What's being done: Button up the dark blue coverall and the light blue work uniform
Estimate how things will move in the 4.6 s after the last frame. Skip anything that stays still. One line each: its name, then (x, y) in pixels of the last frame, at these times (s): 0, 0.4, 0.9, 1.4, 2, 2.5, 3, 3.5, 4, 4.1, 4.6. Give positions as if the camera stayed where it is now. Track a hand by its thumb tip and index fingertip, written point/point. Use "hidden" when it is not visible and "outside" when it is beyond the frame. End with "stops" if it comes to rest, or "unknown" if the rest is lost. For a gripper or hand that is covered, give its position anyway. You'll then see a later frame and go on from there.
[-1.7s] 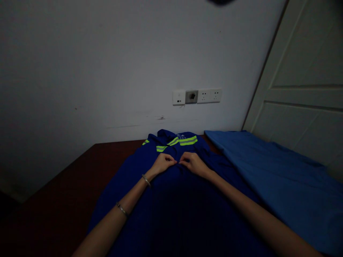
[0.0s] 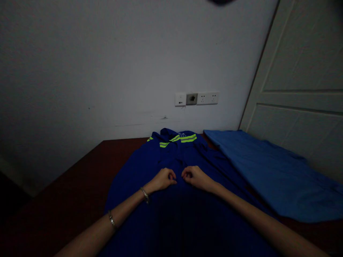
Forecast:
left hand: (176, 183)/(176, 180) (176, 182)/(174, 182) (165, 169)/(165, 170) (165, 168)/(163, 168) (161, 172)/(159, 173) (170, 170)/(171, 170) (179, 172)/(180, 173) stops
right hand: (187, 178)/(182, 179) (184, 179)/(180, 179) (177, 178)/(178, 176) (179, 177)/(179, 175) (182, 177)/(180, 175) (192, 172)/(185, 169) (191, 173)/(190, 172) (187, 171)/(184, 169) (186, 173)/(183, 172) stops

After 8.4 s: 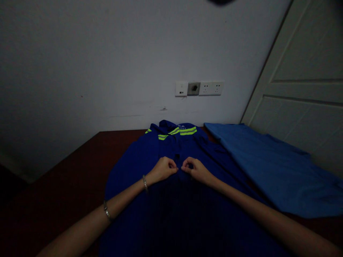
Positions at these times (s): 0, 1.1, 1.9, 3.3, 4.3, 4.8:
dark blue coverall with reflective stripes: (181, 190) (184, 201) (185, 203) (185, 187) (184, 181) (184, 181)
left hand: (177, 170)/(177, 171) (171, 209)/(175, 206) (177, 209)/(176, 207) (181, 165)/(181, 163) (184, 161)/(185, 162) (184, 163)/(184, 163)
right hand: (182, 168)/(183, 169) (183, 209)/(182, 203) (191, 201)/(182, 193) (195, 167)/(187, 158) (189, 160)/(185, 153) (190, 159)/(187, 155)

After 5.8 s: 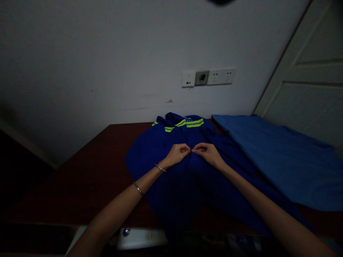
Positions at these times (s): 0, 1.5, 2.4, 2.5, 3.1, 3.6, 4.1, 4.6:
right hand: (192, 151)/(194, 150) (197, 153)/(192, 149) (197, 154)/(192, 145) (198, 154)/(192, 145) (198, 154)/(192, 148) (198, 151)/(196, 146) (197, 153)/(188, 149) (197, 152)/(191, 143)

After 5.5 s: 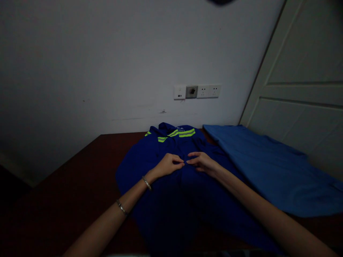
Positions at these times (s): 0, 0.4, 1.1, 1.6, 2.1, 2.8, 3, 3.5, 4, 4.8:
dark blue coverall with reflective stripes: (182, 183) (182, 182) (182, 181) (182, 177) stops
left hand: (185, 165)/(186, 167) (174, 179)/(176, 172) (140, 170)/(140, 171) (165, 154)/(165, 154) (188, 199)/(185, 193) (187, 188)/(189, 190) (175, 161)/(177, 167) (178, 158)/(178, 155) (181, 165)/(181, 164) (182, 167)/(179, 165)
right hand: (188, 162)/(188, 155) (188, 168)/(186, 163) (199, 178)/(195, 175) (200, 161)/(200, 153) (208, 176)/(204, 165) (190, 160)/(191, 156) (192, 152)/(192, 147) (186, 151)/(186, 148) (187, 158)/(186, 155) (187, 162)/(185, 161)

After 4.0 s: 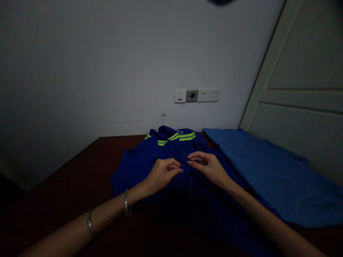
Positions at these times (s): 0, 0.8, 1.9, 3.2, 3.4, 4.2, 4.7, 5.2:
dark blue coverall with reflective stripes: (183, 180) (184, 181) (184, 182) (182, 177) (184, 177) (177, 168) (173, 161) (177, 161)
left hand: (182, 170)/(182, 170) (183, 173)/(180, 170) (179, 173)/(178, 176) (175, 182)/(178, 182) (157, 156)/(160, 153) (118, 161)/(118, 162) (119, 127)/(122, 128) (133, 126)/(134, 126)
right hand: (188, 163)/(187, 159) (188, 168)/(186, 166) (186, 171)/(181, 163) (184, 170)/(181, 164) (186, 161)/(184, 162) (151, 211)/(150, 214) (141, 153)/(143, 156) (158, 135)/(162, 133)

